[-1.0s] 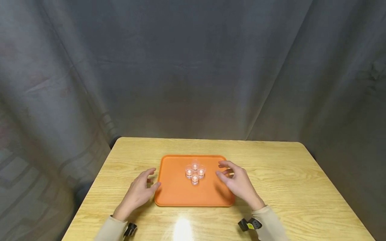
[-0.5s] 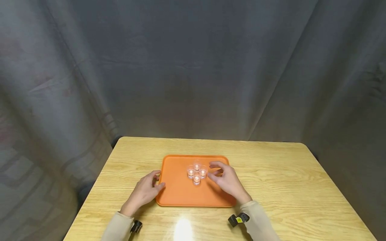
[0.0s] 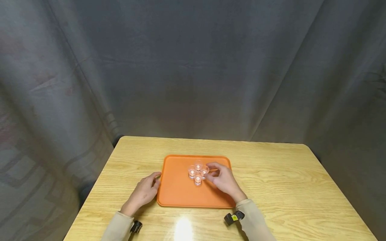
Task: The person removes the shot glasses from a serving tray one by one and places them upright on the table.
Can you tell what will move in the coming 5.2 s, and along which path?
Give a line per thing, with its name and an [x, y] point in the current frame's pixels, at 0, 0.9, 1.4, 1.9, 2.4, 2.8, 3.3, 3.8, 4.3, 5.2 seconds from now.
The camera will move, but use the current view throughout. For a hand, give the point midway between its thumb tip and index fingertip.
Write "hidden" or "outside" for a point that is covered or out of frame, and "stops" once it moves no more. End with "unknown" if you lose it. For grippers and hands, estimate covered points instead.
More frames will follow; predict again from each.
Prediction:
clear shot glass: [204, 172] [204, 172] [206, 173] [214, 176] [221, 177] [227, 177] [234, 177] [242, 177] [251, 177] [258, 177]
right hand: [207, 173] [207, 174] [208, 175] [215, 175] [223, 176] [229, 175] [237, 175] [246, 177] [256, 175] [264, 175]

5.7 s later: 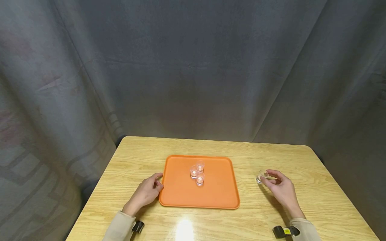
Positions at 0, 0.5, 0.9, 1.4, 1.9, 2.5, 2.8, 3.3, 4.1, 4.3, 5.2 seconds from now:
right hand: [267, 176] [269, 173] [264, 172] [251, 170] [240, 170] [225, 172] [218, 174] [209, 176] [204, 178] [203, 178] [201, 180]

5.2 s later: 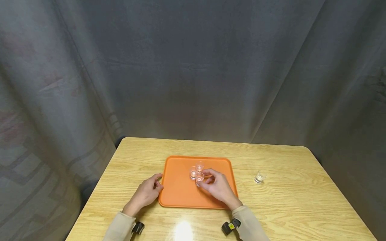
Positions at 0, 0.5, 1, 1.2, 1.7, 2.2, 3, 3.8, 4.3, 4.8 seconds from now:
clear shot glass: [200, 179] [200, 179] [202, 178] [203, 178] [207, 178] [214, 178] [225, 176] [238, 175] [244, 176] [254, 177]
right hand: [201, 181] [201, 181] [203, 180] [205, 180] [209, 179] [215, 178] [228, 175] [242, 174] [250, 174] [259, 175]

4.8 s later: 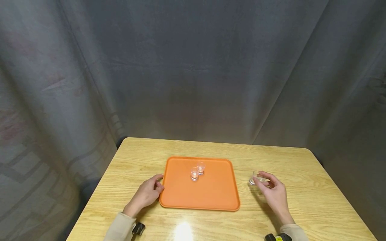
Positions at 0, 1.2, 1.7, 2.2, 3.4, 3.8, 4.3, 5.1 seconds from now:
clear shot glass: [255, 178] [265, 180] stops
right hand: [260, 177] [273, 178] [275, 178] [274, 180] [277, 177] [268, 176] [253, 175] [234, 175]

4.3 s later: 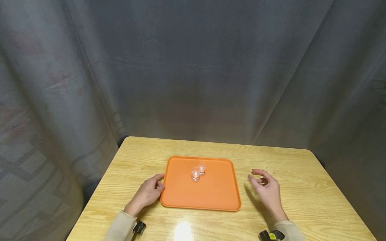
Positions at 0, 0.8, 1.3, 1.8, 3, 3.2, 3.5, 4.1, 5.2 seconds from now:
right hand: [254, 175] [235, 175] [226, 175] [218, 174] [209, 171] [209, 171] [208, 170] [206, 168] [203, 168]

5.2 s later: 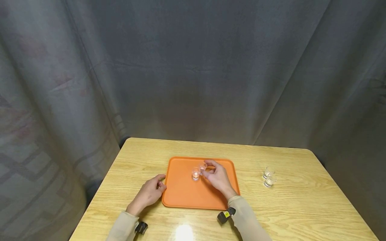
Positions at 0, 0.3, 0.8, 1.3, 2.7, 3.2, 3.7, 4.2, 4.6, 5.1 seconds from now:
clear shot glass: [203, 169] [203, 169] [203, 169] [204, 169] [213, 172] [216, 173] [226, 173] [232, 175] [237, 176] [244, 177]
right hand: [204, 168] [204, 168] [204, 168] [205, 169] [216, 170] [219, 171] [229, 172] [236, 174] [241, 175] [248, 174]

